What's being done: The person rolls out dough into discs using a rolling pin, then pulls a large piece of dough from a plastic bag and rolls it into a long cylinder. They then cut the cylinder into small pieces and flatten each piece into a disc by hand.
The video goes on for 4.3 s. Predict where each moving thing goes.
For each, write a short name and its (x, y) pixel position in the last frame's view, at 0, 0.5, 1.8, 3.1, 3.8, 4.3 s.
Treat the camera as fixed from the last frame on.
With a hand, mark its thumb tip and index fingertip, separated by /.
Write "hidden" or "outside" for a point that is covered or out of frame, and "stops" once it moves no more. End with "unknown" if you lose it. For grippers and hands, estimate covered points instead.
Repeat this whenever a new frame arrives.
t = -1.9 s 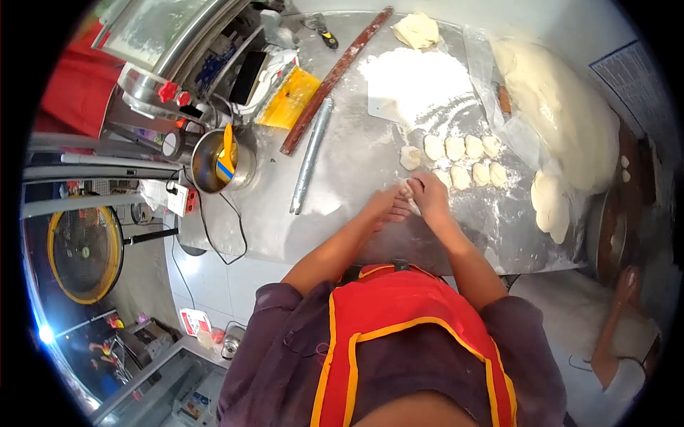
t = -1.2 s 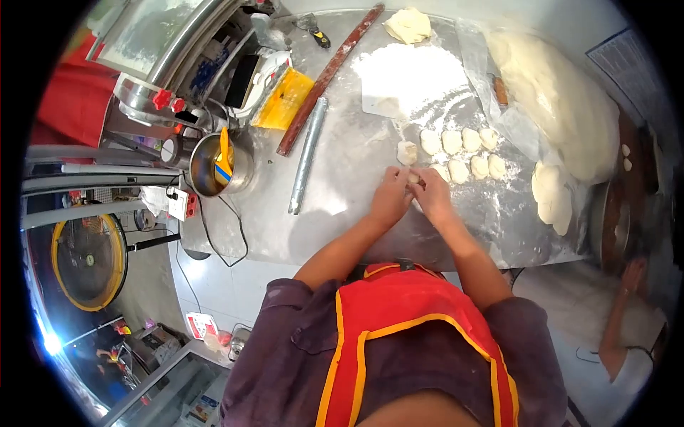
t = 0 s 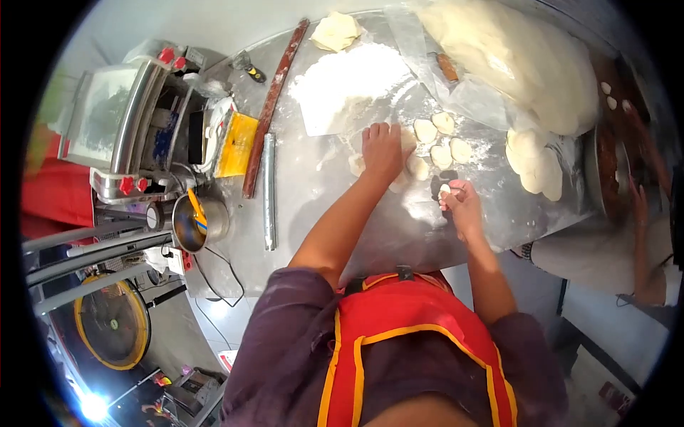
left hand: (407, 149)/(397, 132) (445, 132)/(432, 115) (299, 185)/(288, 175) stops
right hand: (444, 194)/(450, 185) (464, 199)/(464, 194) (408, 92)/(408, 87) (424, 156)/(411, 152) (472, 142)/(465, 135) (372, 161)/(361, 150)

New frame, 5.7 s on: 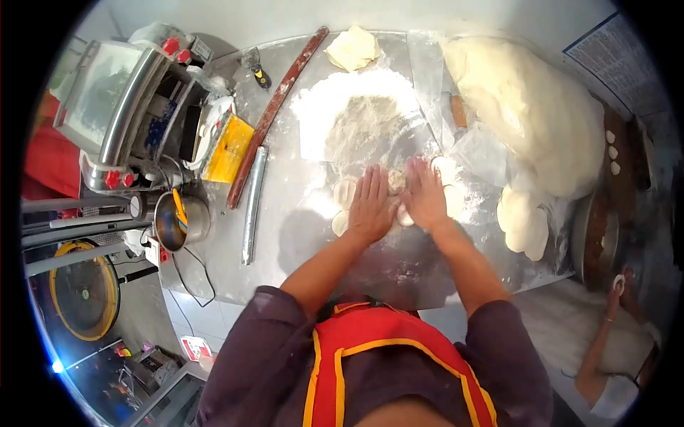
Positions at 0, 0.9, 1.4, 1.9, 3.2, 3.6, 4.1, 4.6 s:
small dough piece: (345, 192) (345, 192) (345, 192) (345, 192) (350, 190) (352, 230) hidden hidden
small dough piece: (395, 181) (395, 181) (395, 181) (413, 175) (435, 133) stops
small dough piece: (444, 171) (444, 171) (440, 172) (439, 167) (463, 139) stops
small dough piece: (453, 201) (453, 201) (453, 201) (453, 201) (389, 217) (375, 238) hidden hidden
left hand: (397, 196)/(381, 166) (370, 191)/(367, 168) (390, 191)/(385, 171) (422, 178)/(411, 162) (357, 205)/(344, 184) (357, 244)/(344, 221) (425, 144)/(408, 126) (371, 61)/(360, 34)
right hand: (402, 185)/(415, 157) (396, 181)/(397, 161) (435, 182)/(448, 168) (436, 167)/(448, 156) (385, 223)/(395, 202) (372, 248)/(380, 224) (471, 187)/(483, 176) (447, 236)/(463, 221)

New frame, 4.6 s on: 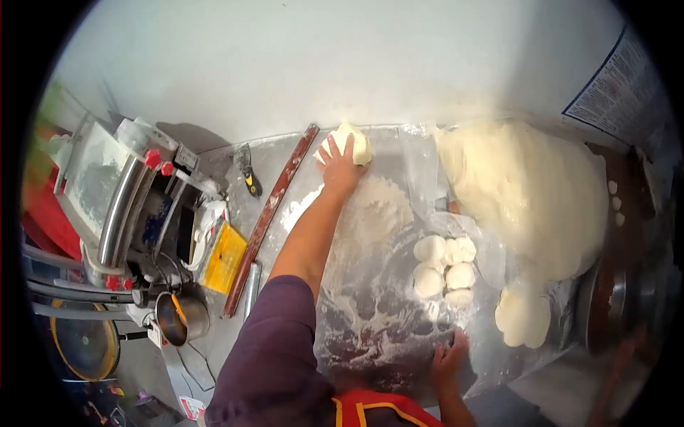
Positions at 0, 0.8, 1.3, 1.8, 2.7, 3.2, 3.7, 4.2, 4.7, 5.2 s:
large lump of dough: (345, 147) (286, 337) (304, 377) (302, 368) (305, 358) (303, 374) (303, 348) (300, 380) (303, 349) (300, 367)
left hand: (362, 168)/(349, 137) (276, 339)/(282, 321) (297, 380)/(292, 361) (304, 358)/(299, 344) (304, 341)/(299, 337) (300, 371)/(297, 358) (297, 329)/(293, 326) (304, 373)/(299, 368) (295, 328)/(292, 325) (306, 369)/(296, 349)
right hand: (441, 347)/(458, 332) (426, 350)/(441, 334) (313, 346)/(314, 352) (306, 354)/(310, 345) (304, 344)/(310, 343) (305, 370)/(309, 363) (300, 330)/(310, 327) (303, 373)/(305, 367) (301, 329)/(304, 317) (305, 369)/(305, 350)

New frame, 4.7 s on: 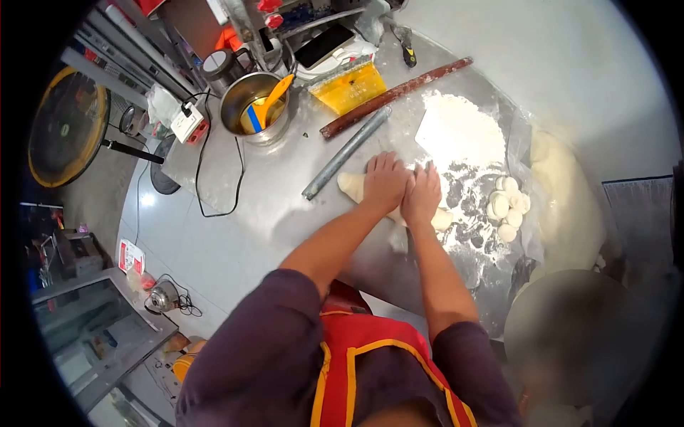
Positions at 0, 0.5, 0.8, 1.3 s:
large lump of dough: (394, 203) (383, 220) (395, 199) (377, 234)
left hand: (403, 178)/(399, 175) (386, 224)/(388, 199) (404, 171)/(400, 147) (362, 228)/(364, 207)
right hand: (410, 181)/(418, 173) (385, 223)/(396, 204) (408, 176)/(420, 160) (364, 240)/(380, 218)

